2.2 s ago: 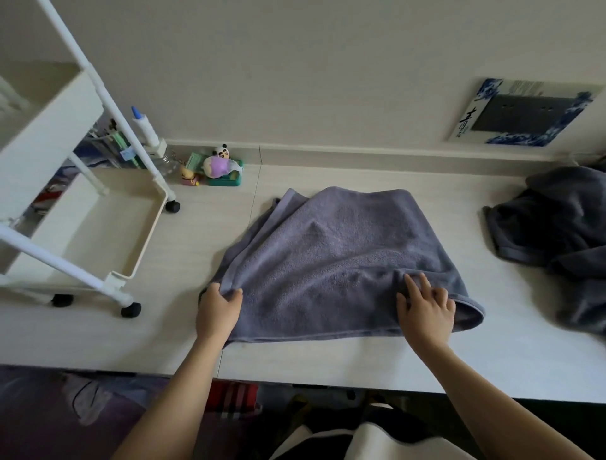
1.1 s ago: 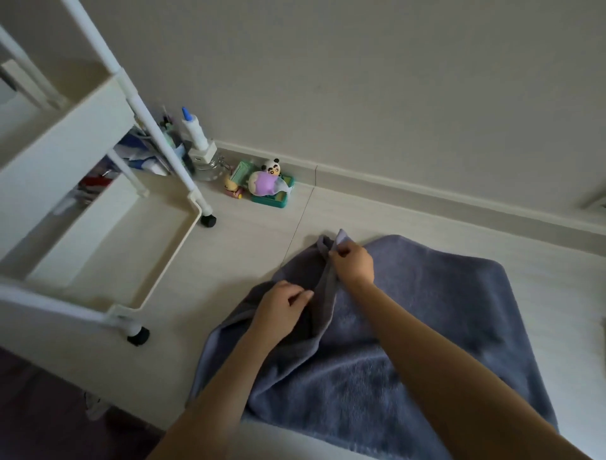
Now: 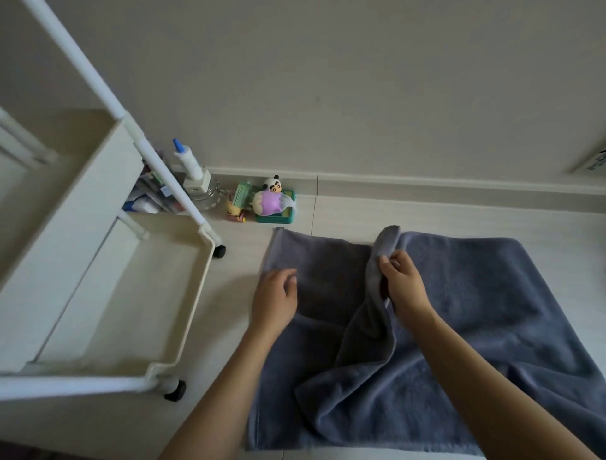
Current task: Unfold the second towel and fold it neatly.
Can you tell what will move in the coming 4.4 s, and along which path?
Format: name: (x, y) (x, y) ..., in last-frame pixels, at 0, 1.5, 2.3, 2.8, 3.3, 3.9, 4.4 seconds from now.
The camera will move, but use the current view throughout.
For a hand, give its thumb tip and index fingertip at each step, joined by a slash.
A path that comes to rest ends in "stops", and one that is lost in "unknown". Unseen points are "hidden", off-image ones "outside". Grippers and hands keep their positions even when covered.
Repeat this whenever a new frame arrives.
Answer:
gray-purple towel: (417, 346) (412, 330) (469, 328) (488, 337) (502, 366) (503, 363) (501, 350)
left hand: (290, 276)/(292, 268) (304, 321)/(292, 327) (367, 350)/(357, 327) (399, 420)/(402, 407) (387, 435)/(388, 430) outside/(510, 457) outside/(523, 448)
right hand: (380, 256)/(381, 265) (357, 353)/(352, 314) (447, 440)/(415, 379) (561, 428)/(555, 428) outside outside outside/(591, 452)

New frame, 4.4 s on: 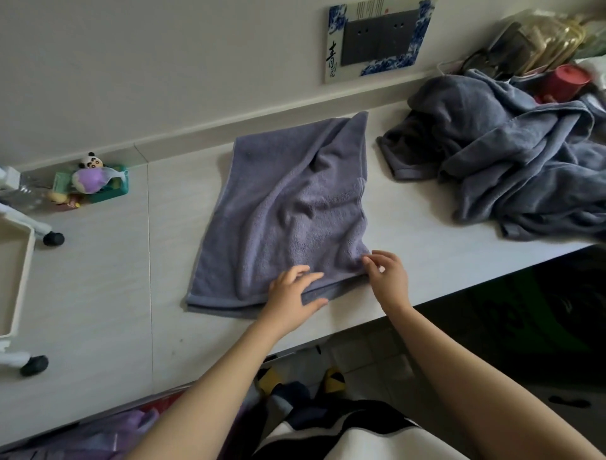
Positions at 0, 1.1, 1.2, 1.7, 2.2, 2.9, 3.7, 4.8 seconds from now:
gray-purple towel: (286, 216) (295, 219) (295, 220) (295, 220) (284, 218) (282, 218) (270, 157) (211, 26)
left hand: (330, 297)/(320, 275) (354, 305)/(354, 303) (356, 300)/(355, 299) (309, 282)/(312, 278) (209, 296)/(190, 294) (191, 293)/(177, 302) (123, 116)/(115, 112) outside
right hand: (363, 258)/(361, 258) (381, 282)/(390, 286) (383, 282)/(389, 285) (381, 284)/(396, 286) (345, 254)/(352, 262) (349, 264)/(352, 271) (392, 128)/(390, 123) outside

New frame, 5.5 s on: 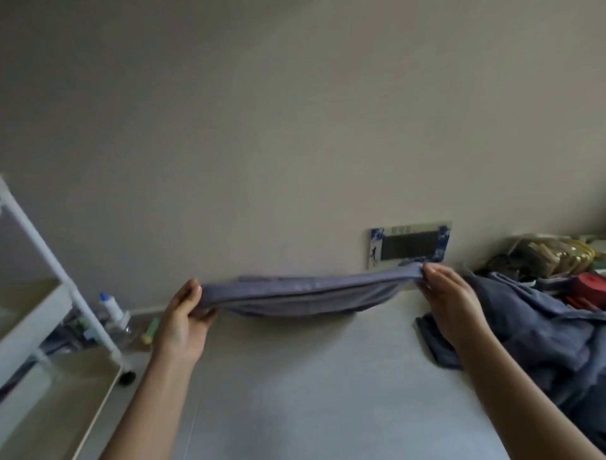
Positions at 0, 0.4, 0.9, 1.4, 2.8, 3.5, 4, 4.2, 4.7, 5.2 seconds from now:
gray-purple towel: (308, 296) (311, 382) (313, 385) (307, 369) (306, 365) (309, 402) (313, 413) (310, 401) (307, 412) (313, 430)
left hand: (200, 285)/(203, 281) (210, 448)/(210, 438) (217, 437)/(218, 427) (236, 388)/(237, 392) (283, 375)/(271, 363) (266, 347)/(262, 336) (265, 340)/(255, 333) (265, 332)/(254, 334) (252, 366)/(249, 381) (248, 431)/(243, 440)
right hand: (422, 268)/(422, 266) (436, 418)/(427, 412) (419, 403)/(413, 401) (377, 364)/(380, 363) (348, 358)/(354, 343) (334, 339)/(339, 331) (337, 327)/(346, 321) (334, 322)/(348, 321) (367, 355)/(377, 364) (377, 413)/(387, 422)

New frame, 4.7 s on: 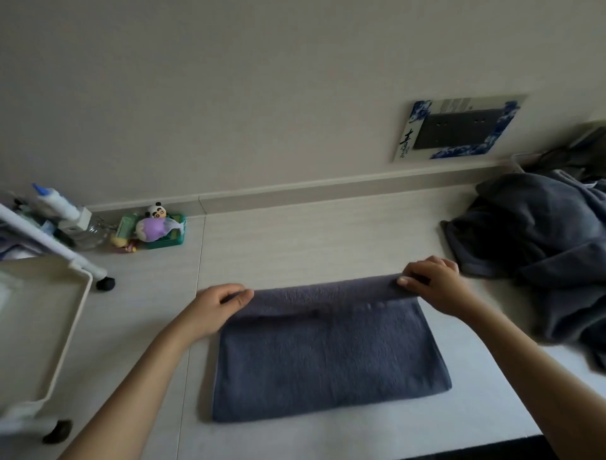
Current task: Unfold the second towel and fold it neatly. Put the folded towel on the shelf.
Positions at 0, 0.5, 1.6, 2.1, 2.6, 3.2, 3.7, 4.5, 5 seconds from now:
gray-purple towel: (327, 341) (331, 354) (329, 370) (327, 374) (335, 358) (423, 353) (420, 346) (412, 346) (296, 326)
left hand: (256, 290)/(253, 305) (257, 358)/(251, 359) (316, 379)/(301, 342) (252, 358)/(214, 338) (294, 310)/(282, 303) (431, 307)/(431, 301) (430, 349)/(415, 311) (386, 322)/(343, 300) (266, 315)/(265, 314)
right hand: (401, 278)/(408, 284) (406, 338)/(412, 342) (339, 376)/(344, 342) (309, 337)/(312, 308) (338, 305)/(328, 300) (440, 323)/(450, 341) (458, 346)/(461, 343) (430, 335)/(456, 323) (315, 307)/(315, 303)

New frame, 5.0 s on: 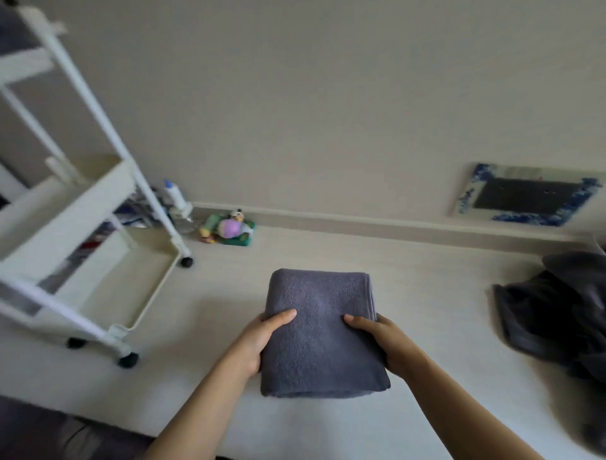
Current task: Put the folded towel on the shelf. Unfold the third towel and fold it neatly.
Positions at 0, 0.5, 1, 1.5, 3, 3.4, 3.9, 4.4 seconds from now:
gray-purple towel: (322, 332) (121, 223) (38, 168) (20, 178) hidden hidden hidden hidden
dark gray-purple towel: (578, 318) (578, 318) (578, 318) (578, 318) (578, 318) (578, 318) (578, 318) outside
left hand: (300, 313)/(299, 315) (65, 199)/(87, 208) outside outside (358, 230)/(366, 229) (559, 323)/(561, 325) outside outside
right hand: (342, 320)/(343, 319) (152, 180)/(170, 196) (55, 129)/(88, 151) (16, 161)/(49, 169) (384, 245)/(381, 238) outside outside outside

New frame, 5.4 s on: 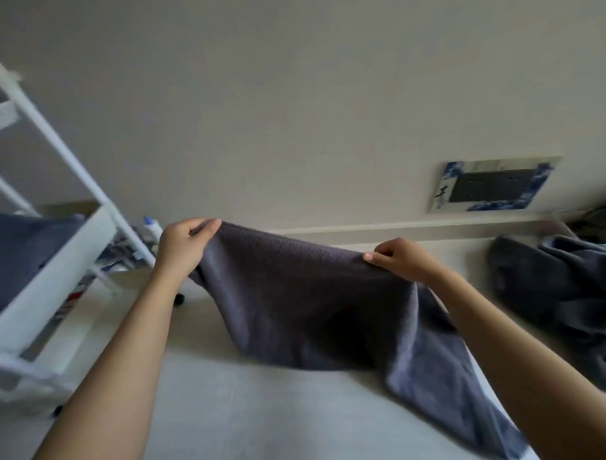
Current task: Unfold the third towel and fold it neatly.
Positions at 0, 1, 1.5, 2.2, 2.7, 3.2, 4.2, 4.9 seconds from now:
dark gray-purple towel: (341, 313) (315, 315) (338, 338) (358, 332) (370, 326) (363, 327) (370, 337) (289, 349)
left hand: (217, 217)/(216, 220) (218, 224)/(218, 233) (273, 252)/(269, 248) (278, 293)/(284, 289) (264, 331)/(257, 316) (242, 336)/(240, 332) (266, 316)/(261, 306) (156, 235)/(169, 243)
right hand: (362, 254)/(386, 269) (379, 205)/(382, 232) (383, 249)/(389, 244) (344, 287)/(345, 277) (361, 302)/(369, 303) (256, 355)/(254, 338) (270, 264)/(270, 265) (252, 230)/(258, 234)

